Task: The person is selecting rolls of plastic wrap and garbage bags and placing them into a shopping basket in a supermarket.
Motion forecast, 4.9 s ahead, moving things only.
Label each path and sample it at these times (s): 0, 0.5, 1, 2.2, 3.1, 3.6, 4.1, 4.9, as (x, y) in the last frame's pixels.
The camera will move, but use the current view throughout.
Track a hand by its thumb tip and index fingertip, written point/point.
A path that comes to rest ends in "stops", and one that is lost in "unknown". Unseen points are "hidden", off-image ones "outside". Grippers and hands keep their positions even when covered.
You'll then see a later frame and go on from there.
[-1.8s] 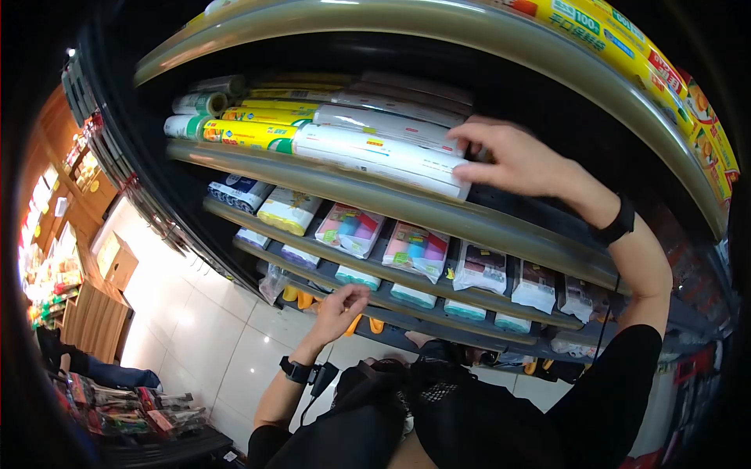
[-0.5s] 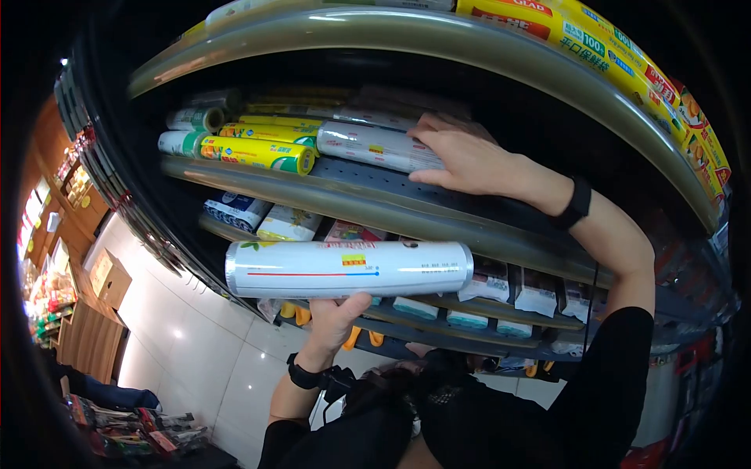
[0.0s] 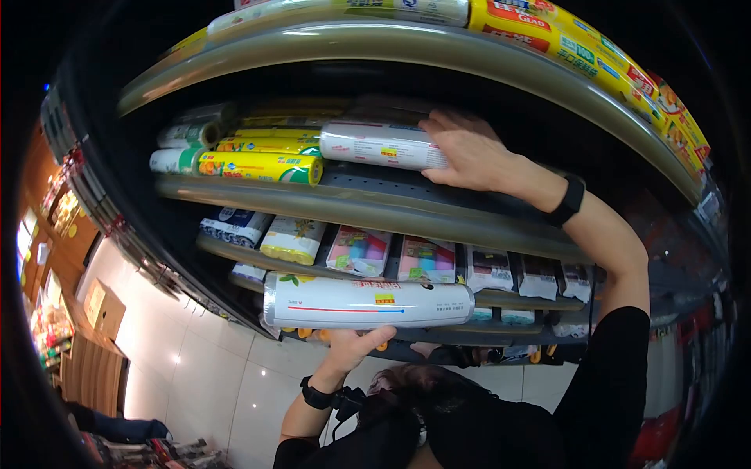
white plastic bag roll: (367, 303) (488, 327) (621, 402) (678, 397) (694, 394) hidden hidden hidden
white plastic bag roll: (387, 147) (534, 282) (629, 401) (674, 410) (688, 403) hidden hidden (677, 422)
left hand: (389, 328)/(378, 294) (498, 357)/(497, 327) (616, 421)/(618, 408) (678, 400)/(674, 402) (695, 396)/(691, 395) unknown
right hand: (431, 167)/(426, 122) (552, 332)/(564, 289) (620, 427)/(625, 412) (676, 411)/(672, 414) unknown

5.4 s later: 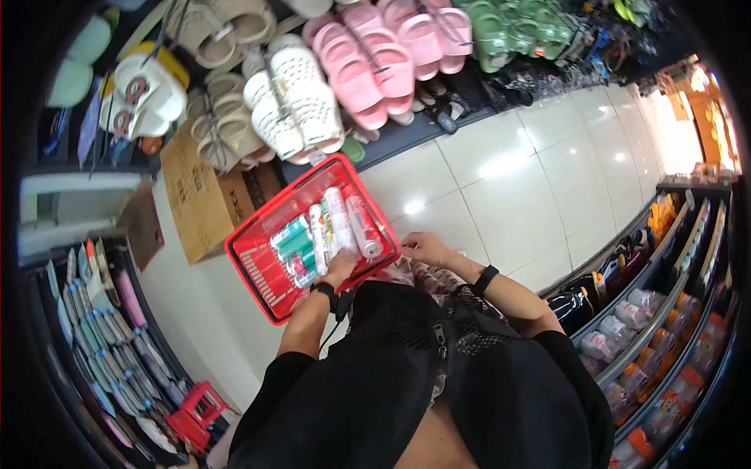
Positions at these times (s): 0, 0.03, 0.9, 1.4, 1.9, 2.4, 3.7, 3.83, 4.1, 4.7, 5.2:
left hand: (363, 263)/(354, 249) (363, 261)/(354, 248) (487, 171)/(480, 172) (585, 86)/(579, 88) (655, 109)/(652, 110) (647, 103)/(645, 102) unknown
right hand: (401, 249)/(403, 244) (413, 245)/(414, 241) (606, 213)/(601, 213) (644, 185)/(640, 187) (664, 182)/(662, 185) (706, 162)/(705, 163) unknown

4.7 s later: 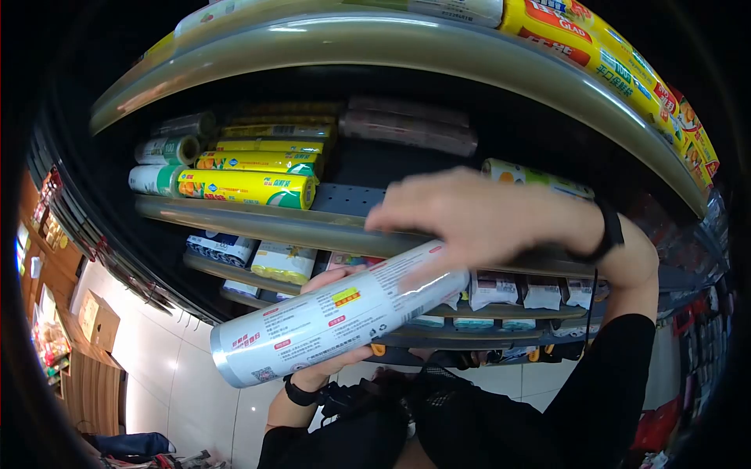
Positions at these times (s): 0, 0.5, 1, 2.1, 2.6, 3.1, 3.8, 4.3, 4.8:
white plastic bag roll: (343, 314) (306, 346) (359, 334) (618, 406) (664, 384) (675, 373) (694, 372) (698, 381) (692, 395)
white plastic bag roll: (408, 132) (387, 129) (340, 182) (635, 419) (671, 396) (681, 383) (696, 380) hidden hidden
left hand: (373, 350)/(337, 267) (330, 380)/(301, 305) (378, 365)/(374, 299) (626, 419)/(628, 401) (674, 386)/(671, 384) (681, 374)/(679, 377) (700, 372)/(696, 374) unknown
right hand: (415, 281)/(381, 216) (418, 143)/(408, 111) (416, 204)/(413, 150) (628, 433)/(629, 426) (669, 400)/(667, 399) (681, 386)/(677, 387) (696, 380)/(693, 383) unknown

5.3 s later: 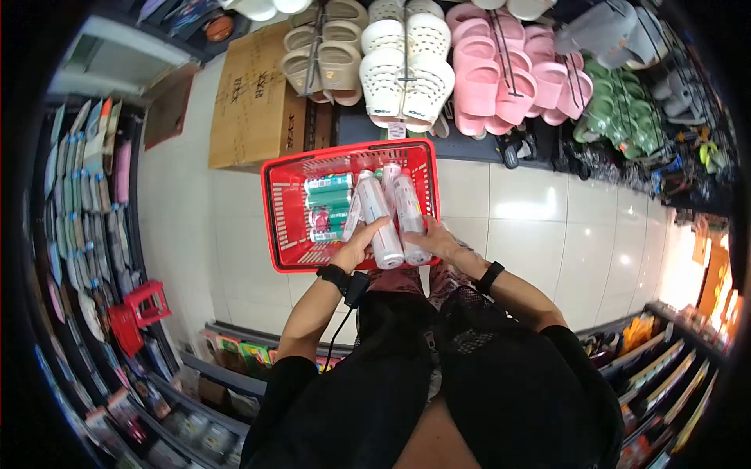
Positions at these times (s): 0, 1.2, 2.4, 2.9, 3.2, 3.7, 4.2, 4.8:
white plastic bag roll: (379, 220) (438, 234) hidden hidden hidden hidden hidden hidden
white plastic bag roll: (411, 219) (466, 222) hidden hidden hidden hidden hidden hidden
left hand: (387, 217)/(383, 220) (514, 238)/(504, 227) (665, 225)/(662, 224) (678, 239)/(675, 235) (671, 232)/(669, 230) (696, 253)/(695, 251) (710, 321)/(708, 321) (711, 350)/(710, 352)
right hand: (406, 235)/(418, 223) (540, 352)/(536, 353) (635, 308)/(631, 308) (648, 313)/(645, 315) (688, 293)/(685, 292) (708, 318)/(706, 319) unknown

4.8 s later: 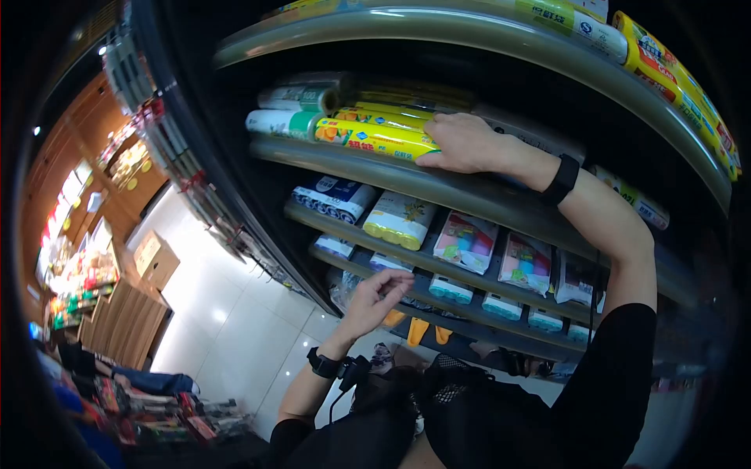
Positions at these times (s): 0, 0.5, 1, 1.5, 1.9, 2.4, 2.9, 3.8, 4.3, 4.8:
yellow plastic wrap roll: (381, 141) (395, 137) (344, 215) (329, 244) (349, 264) (471, 328) (581, 427) (669, 417) hidden hidden
yellow plastic wrap roll: (387, 121) (387, 121) (387, 121) (393, 125) (383, 131) (546, 317) (601, 440) (670, 428) hidden hidden
left hand: (404, 285)/(409, 275) (393, 205)/(401, 189) (333, 211)/(349, 180) (330, 250)/(326, 213) (354, 273)/(357, 232) (481, 377)/(511, 333) (588, 465)/(603, 445) unknown
right hand: (423, 161)/(438, 135) (417, 146)/(434, 127) (379, 196)/(399, 177) (413, 137)/(422, 110) (413, 159)/(422, 119) (530, 376)/(543, 355) outside/(590, 461) (670, 435)/(667, 434) unknown

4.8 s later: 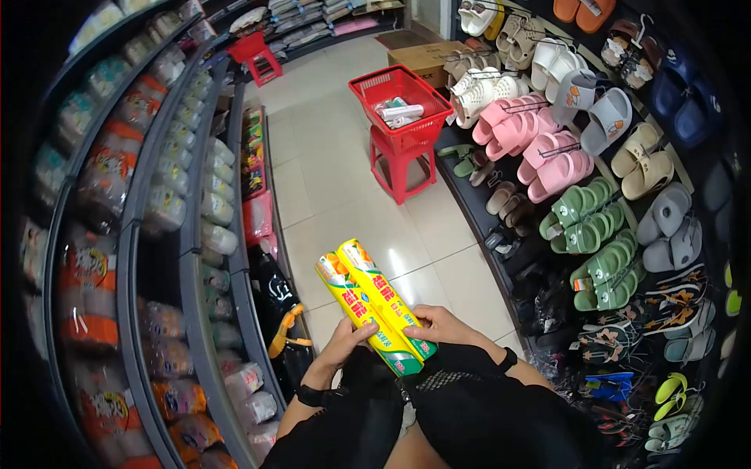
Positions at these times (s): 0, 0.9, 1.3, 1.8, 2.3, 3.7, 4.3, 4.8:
yellow plastic wrap roll: (367, 314) (378, 78) (386, 58) (383, 57) (387, 71) hidden hidden hidden
yellow plastic wrap roll: (387, 298) (391, 83) (397, 62) (391, 61) (393, 57) hidden hidden hidden
left hand: (374, 321)/(379, 312) (381, 72)/(385, 83) (389, 53)/(393, 62) (390, 53)/(391, 62) (383, 69)/(382, 67) (496, 186)/(500, 188) (576, 367)/(575, 366) (583, 402)/(582, 400)
right hand: (405, 330)/(404, 322) (396, 91)/(398, 99) (397, 64)/(400, 77) (386, 60)/(386, 73) (381, 59)/(383, 67) (468, 272)/(464, 278) (470, 385)/(462, 384) outside

